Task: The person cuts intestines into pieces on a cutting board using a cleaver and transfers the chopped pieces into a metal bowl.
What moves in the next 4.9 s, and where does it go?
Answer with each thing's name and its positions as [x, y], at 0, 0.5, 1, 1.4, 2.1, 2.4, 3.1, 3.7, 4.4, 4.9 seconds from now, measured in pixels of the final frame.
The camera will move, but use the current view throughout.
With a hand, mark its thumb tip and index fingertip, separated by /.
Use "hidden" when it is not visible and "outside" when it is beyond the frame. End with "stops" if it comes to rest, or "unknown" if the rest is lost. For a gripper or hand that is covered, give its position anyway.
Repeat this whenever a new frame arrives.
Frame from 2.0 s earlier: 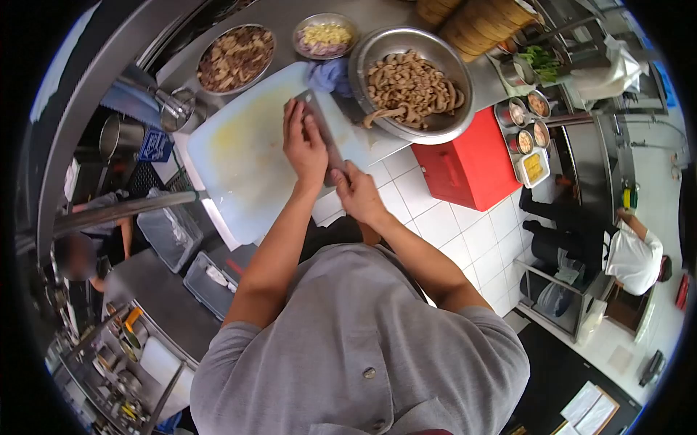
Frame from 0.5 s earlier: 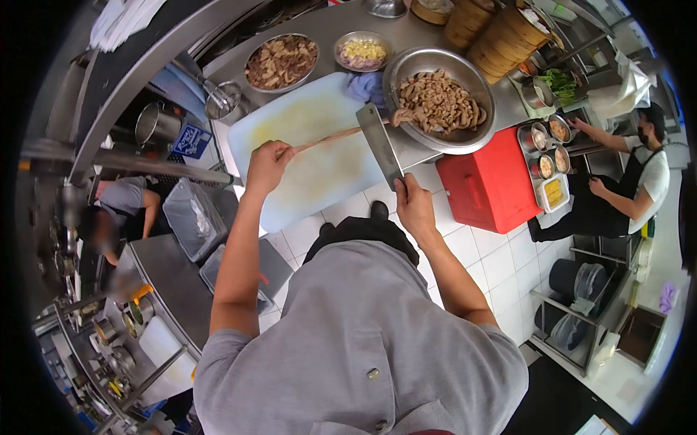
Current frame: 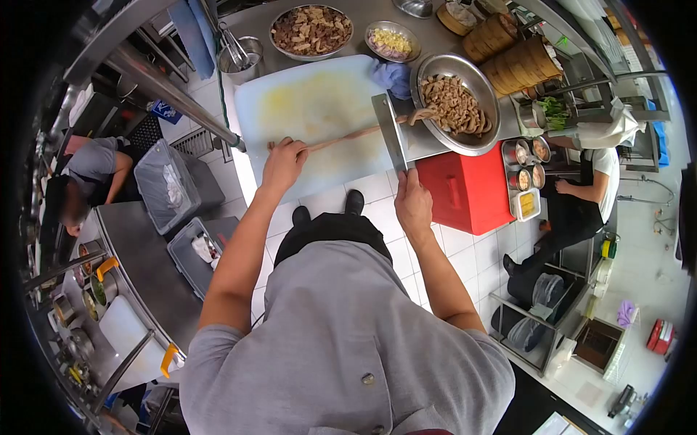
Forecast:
steel cleaver: [390, 133] [375, 141] [387, 148] [384, 138] [381, 141] [368, 145] [358, 149] [352, 149] [342, 151] [335, 152]
shorter intestine strip: [335, 140] [317, 142] [305, 150] [298, 156] [306, 149] [305, 148] [316, 146] [313, 147] [305, 149] [295, 153]
left hand: [305, 151]/[303, 150] [302, 157]/[302, 150] [357, 130]/[353, 124] [344, 140]/[342, 132] [330, 147]/[331, 144] [325, 148]/[326, 146] [316, 152]/[317, 150] [307, 153]/[308, 152] [299, 154]/[300, 151] [290, 162]/[290, 157]
right hand: [401, 176]/[406, 178] [389, 177]/[394, 179] [399, 178]/[402, 183] [399, 179]/[404, 183] [392, 176]/[399, 180] [384, 179]/[392, 181] [376, 181]/[385, 184] [368, 187]/[378, 190] unknown

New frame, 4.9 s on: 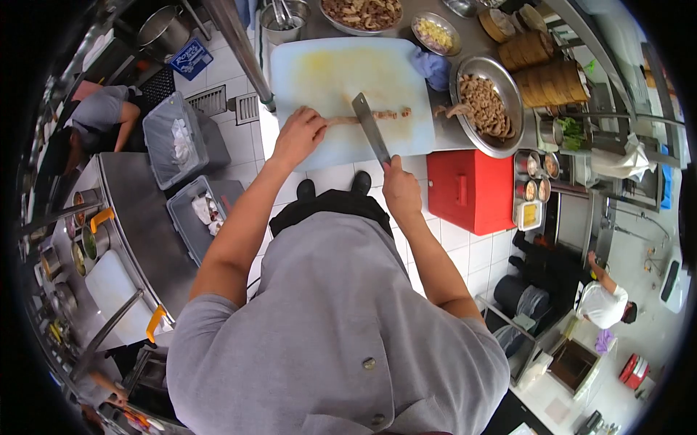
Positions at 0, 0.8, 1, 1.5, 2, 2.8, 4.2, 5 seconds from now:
steel cleaver: [370, 127] [364, 124] [359, 119] [347, 127] [361, 127] [371, 125] [358, 122] [333, 136]
shorter intestine strip: [330, 121] [325, 123] [326, 123] [323, 123] [323, 124] [338, 122] [322, 127] [311, 130]
left hand: [322, 129]/[324, 124] [320, 134]/[322, 128] [319, 135]/[321, 129] [317, 133]/[319, 128] [319, 132]/[321, 127] [328, 127]/[331, 117] [314, 133]/[313, 126] [305, 135]/[304, 126]
right hand: [385, 165]/[394, 168] [377, 162]/[387, 165] [376, 162]/[384, 165] [368, 166]/[378, 167] [376, 162]/[386, 161] [386, 164]/[394, 167] [375, 161]/[384, 164] [353, 171]/[365, 172]

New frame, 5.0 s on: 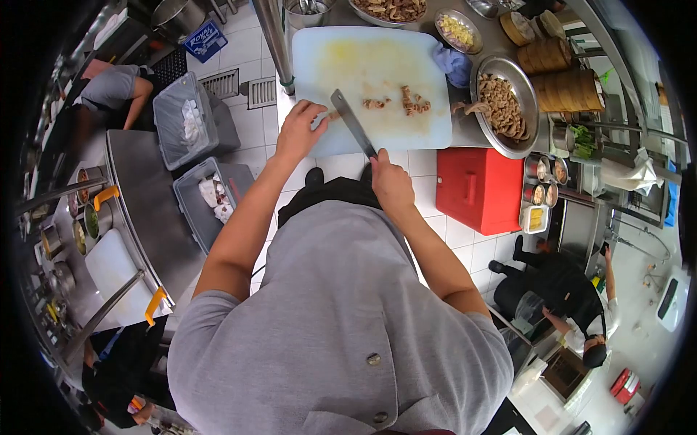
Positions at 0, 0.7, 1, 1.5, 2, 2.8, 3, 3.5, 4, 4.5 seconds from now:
steel cleaver: [353, 123] [426, 109] [431, 118] [442, 98] [546, 167] [540, 159] [532, 168] [514, 147] [458, 129] [458, 143]
long looped intestine strip: [475, 108] [475, 108] [475, 108] [475, 108] [475, 108] [493, 114] [494, 116] [508, 86] [398, 70] [384, 73]
chopped intestine pieces: [412, 103] [412, 102] [400, 102] [430, 85] [517, 110] hidden hidden hidden hidden hidden
left hand: [324, 120]/[324, 112] [389, 110]/[382, 83] [413, 112]/[394, 80] [450, 80]/[448, 66] [432, 56]/[431, 43] [492, 112]/[491, 103] [487, 110]/[491, 106] [497, 46]/[498, 43] [349, 47]/[351, 41] [392, 103]/[388, 81]
right hand: [371, 160]/[382, 162] [437, 147]/[441, 151] [433, 146]/[428, 150] [437, 133]/[437, 142] [535, 189]/[530, 190] [531, 182]/[526, 190] [522, 189]/[517, 197] [504, 176]/[499, 183] [457, 163]/[456, 174] [454, 170]/[450, 177]

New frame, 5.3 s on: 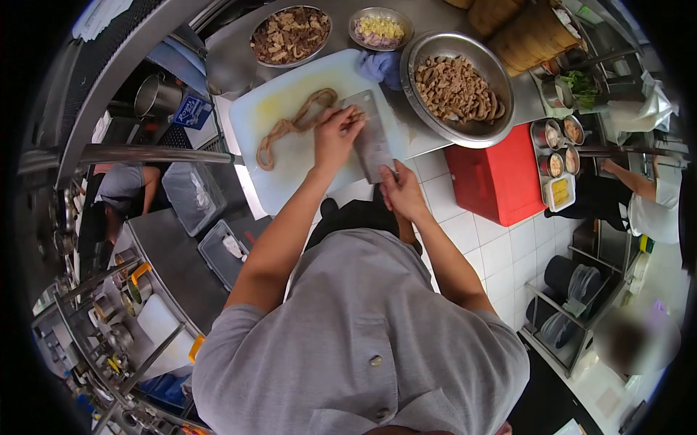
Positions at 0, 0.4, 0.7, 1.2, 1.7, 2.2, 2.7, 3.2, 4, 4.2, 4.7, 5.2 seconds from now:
steel cleaver: [369, 135] [493, 110] [420, 122] [401, 151] [403, 159] [399, 147] [388, 145] [380, 141] [352, 103] [354, 97] [364, 131] [352, 115]
long looped intestine strip: [292, 124] [292, 124] [292, 124] [292, 124] [292, 124] [318, 122] [293, 136] [289, 137] [287, 137] [283, 138] stops
left hand: [363, 124]/[355, 107] [345, 88]/[342, 70] [328, 104]/[334, 92] [343, 160]/[342, 153] [345, 75]/[361, 65] [341, 96]/[335, 93] [353, 144]/[349, 137] [356, 152]/[359, 143] [357, 151]/[360, 141] [352, 156]/[354, 143] [343, 137]/[346, 130] [345, 138]/[348, 132]
right hand: [379, 169]/[379, 175] [485, 151]/[489, 153] [434, 164]/[437, 166] [417, 188]/[420, 188] [417, 194]/[420, 195] [412, 182]/[416, 182] [401, 181]/[406, 182] [399, 180]/[405, 180] [371, 134]/[379, 132] [372, 128]/[381, 126] [384, 164]/[391, 164] [370, 153]/[379, 154]

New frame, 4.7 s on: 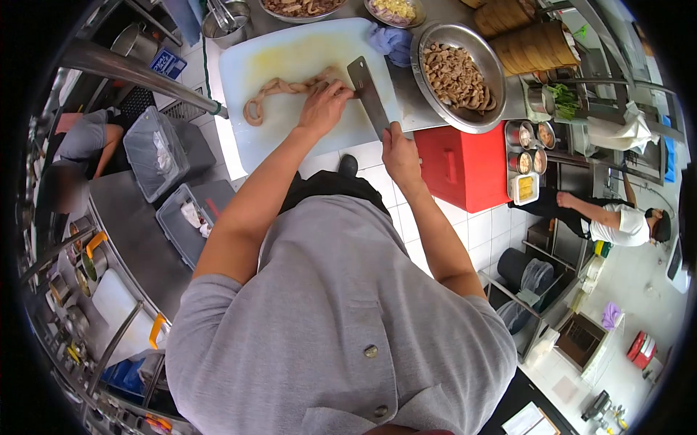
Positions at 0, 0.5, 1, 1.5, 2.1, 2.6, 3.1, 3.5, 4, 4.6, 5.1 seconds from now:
steel cleaver: [369, 97] [364, 79] [353, 67] [360, 57] [375, 86] [379, 104] [383, 99] [385, 109] [378, 106] [362, 104] [369, 105]
long looped intestine strip: [285, 87] [281, 87] [267, 85] [270, 87] [275, 88] [275, 87] [278, 87] [274, 86] [265, 89] [264, 92] [258, 94]
left hand: [344, 100]/[348, 93] [346, 102]/[349, 96] [345, 100]/[349, 95] [337, 113]/[343, 99] [346, 110]/[351, 107] [346, 108]/[350, 105] [340, 110]/[343, 104] [335, 110]/[336, 105] [328, 108]/[329, 102] [321, 107]/[324, 101] [316, 105]/[318, 99]
right hand: [384, 133]/[391, 134] [376, 118]/[383, 121] [366, 102]/[372, 101] [372, 92]/[378, 93] [388, 128]/[395, 130] [395, 144]/[403, 146] [400, 138]/[406, 141] [398, 146]/[405, 149] [392, 144]/[399, 148] [378, 147]/[387, 151] [382, 142]/[389, 144]

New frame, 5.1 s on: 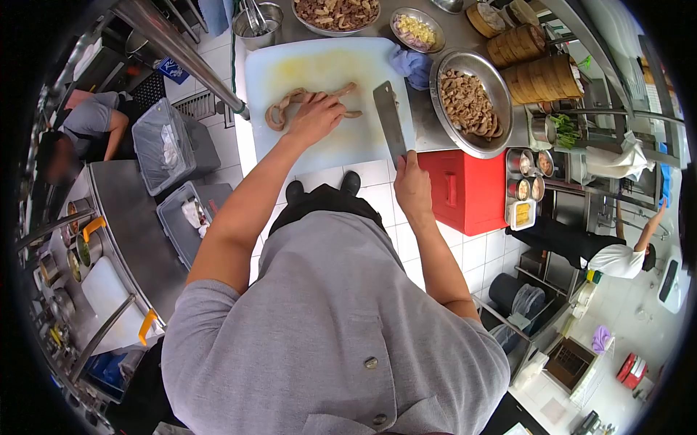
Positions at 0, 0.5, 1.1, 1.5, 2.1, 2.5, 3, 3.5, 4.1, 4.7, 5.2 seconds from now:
steel cleaver: [390, 123] [379, 121] [376, 123] [397, 129] [391, 123] [389, 127] [381, 127] [366, 129] [382, 126] [391, 133] [385, 122]
long looped intestine strip: [298, 97] [299, 97] [301, 101] [312, 108] [309, 109] [304, 108] [300, 109] [299, 109] [299, 111] [302, 113] [324, 103]
left hand: [338, 118]/[340, 113] [339, 119]/[340, 114] [325, 115]/[328, 110] [360, 118]/[358, 114] [355, 119]/[353, 114] [343, 123]/[344, 113] [340, 120]/[340, 115] [335, 121]/[334, 117] [336, 121]/[334, 119] [345, 112]/[341, 109] [296, 69]/[288, 68]
right hand: [400, 160]/[405, 162] [388, 165]/[395, 169] [388, 162]/[395, 165] [403, 163]/[410, 163] [397, 163]/[404, 167] [393, 167]/[400, 171] [387, 169]/[395, 172] [375, 172]/[384, 175] [388, 171]/[394, 174] [399, 165]/[407, 165] [392, 159]/[397, 163]

